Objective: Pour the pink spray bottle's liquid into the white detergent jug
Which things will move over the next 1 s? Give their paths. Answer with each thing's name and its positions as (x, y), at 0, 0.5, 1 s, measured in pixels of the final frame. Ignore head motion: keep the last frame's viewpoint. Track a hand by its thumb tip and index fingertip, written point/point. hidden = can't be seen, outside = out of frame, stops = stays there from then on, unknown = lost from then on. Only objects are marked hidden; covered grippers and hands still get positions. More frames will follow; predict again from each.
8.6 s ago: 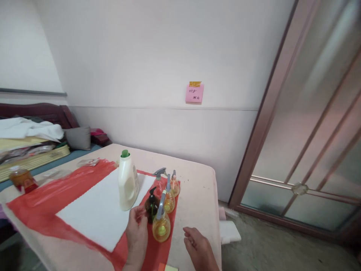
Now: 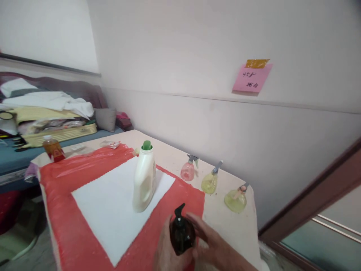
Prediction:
dark green pump bottle: (182, 233) outside outside
left hand: (186, 246)/(170, 216) outside/(198, 250) outside
right hand: (191, 243)/(187, 209) outside/(221, 249) outside

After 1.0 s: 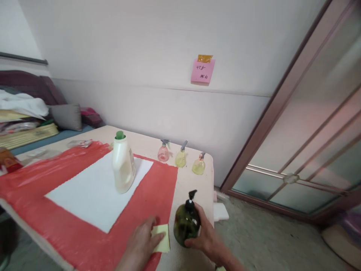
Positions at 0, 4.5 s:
red plastic sheet: (62, 172) (91, 172)
left hand: (163, 232)/(159, 223) (197, 223)/(193, 206)
right hand: (189, 244)/(190, 203) (198, 184)/(199, 184)

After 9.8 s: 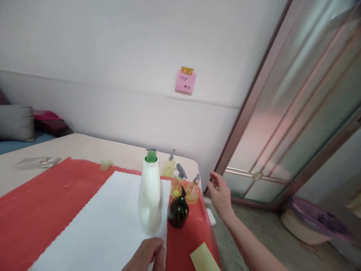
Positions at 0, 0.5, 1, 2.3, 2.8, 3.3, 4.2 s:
pink spray bottle: hidden hidden hidden (156, 156) (146, 162) (160, 151) outside
yellow spray bottle: (169, 167) (168, 167) (186, 151) (199, 211) stops
right hand: (205, 177)/(207, 172) (166, 155)/(168, 155) (193, 139)/(195, 139) (176, 159)/(176, 156) (146, 155)/(147, 152) (162, 141)/(164, 138) (192, 250)/(184, 251)

